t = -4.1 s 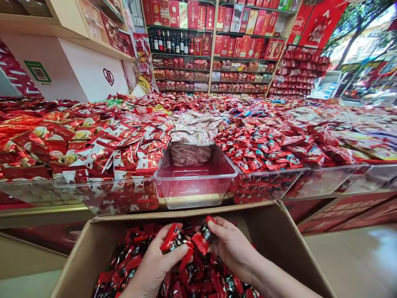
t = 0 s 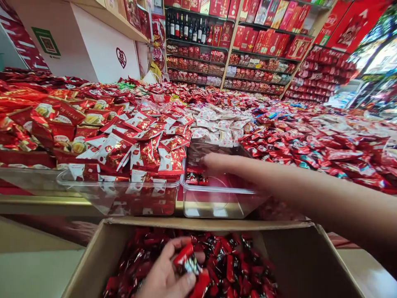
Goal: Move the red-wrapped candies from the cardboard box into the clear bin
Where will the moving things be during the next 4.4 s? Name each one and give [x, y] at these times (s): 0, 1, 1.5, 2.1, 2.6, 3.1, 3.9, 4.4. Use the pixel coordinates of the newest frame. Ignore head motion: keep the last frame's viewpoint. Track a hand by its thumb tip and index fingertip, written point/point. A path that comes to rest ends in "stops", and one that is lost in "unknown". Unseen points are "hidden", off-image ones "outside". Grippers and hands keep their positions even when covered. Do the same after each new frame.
red-wrapped candy: [192, 267] [263, 239] [217, 174] [218, 179] [219, 177] hidden hidden hidden
red-wrapped candy: hidden hidden hidden hidden hidden [223, 259] [225, 259] [222, 276]
left hand: [195, 266]/[187, 239] [218, 277]/[220, 254] outside outside outside/[188, 279] [217, 253]/[215, 253] [224, 266]/[212, 242] [220, 276]/[217, 259]
right hand: [205, 174]/[204, 168] [284, 263]/[276, 246] [220, 174]/[220, 173] [217, 179]/[217, 179] outside/[242, 293] [232, 278]/[220, 261] [243, 271]/[232, 255] [236, 268]/[235, 251]

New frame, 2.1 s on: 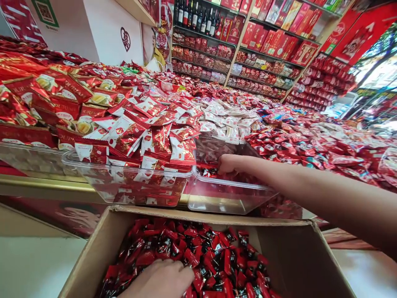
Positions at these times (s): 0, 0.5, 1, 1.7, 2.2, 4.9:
red-wrapped candy: hidden hidden [226, 251] [230, 251] [229, 266] hidden
left hand: outside/[191, 291] [175, 292]/[187, 269] [222, 244]/[218, 245] [230, 257]/[217, 234] [227, 266]/[223, 250] outside
right hand: [220, 174]/[220, 174] [248, 295]/[243, 283] [235, 269]/[221, 253] [248, 262]/[238, 247] [243, 259]/[242, 243] [246, 278]/[229, 269]

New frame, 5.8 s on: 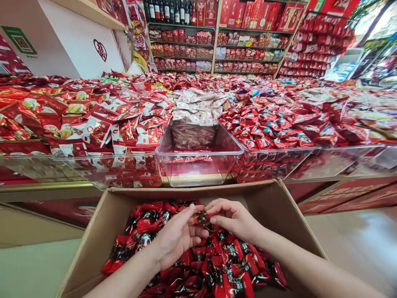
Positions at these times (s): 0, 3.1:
red-wrapped candy: [202, 219] [175, 175]
left hand: [197, 210]/[206, 209] [186, 278]/[192, 274]
right hand: [213, 219]/[211, 217] [207, 268]/[205, 267]

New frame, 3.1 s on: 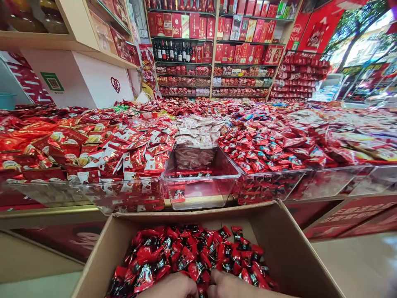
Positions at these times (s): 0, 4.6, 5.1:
right hand: outside [189, 201]/[188, 199] [180, 197]/[180, 198]

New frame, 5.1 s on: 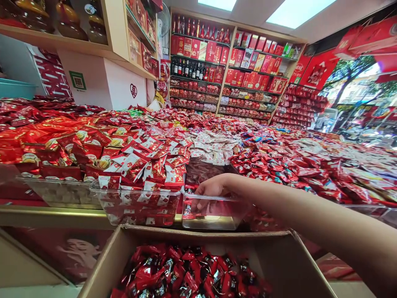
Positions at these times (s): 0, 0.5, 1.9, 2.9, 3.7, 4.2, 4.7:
red-wrapped candy: hidden hidden [215, 275] [217, 191] [214, 207] stops
red-wrapped candy: hidden hidden hidden hidden hidden [232, 283] [230, 270]
red-wrapped candy: hidden hidden hidden hidden hidden outside [220, 289]
right hand: [201, 215]/[197, 215] [199, 187]/[195, 186] [227, 283]/[225, 286] [218, 188]/[217, 188] [209, 181]/[210, 181] outside [236, 288]/[236, 289]

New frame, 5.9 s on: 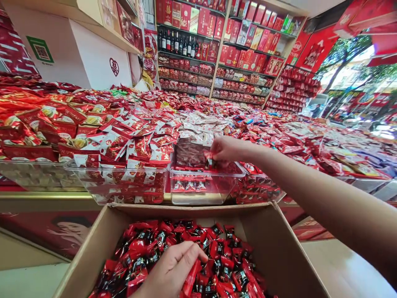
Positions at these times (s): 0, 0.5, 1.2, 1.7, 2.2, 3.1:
red-wrapped candy: [209, 159] [211, 171] [212, 187] stops
red-wrapped candy: [191, 277] [190, 259] [189, 237] [196, 237] [200, 230] [195, 234]

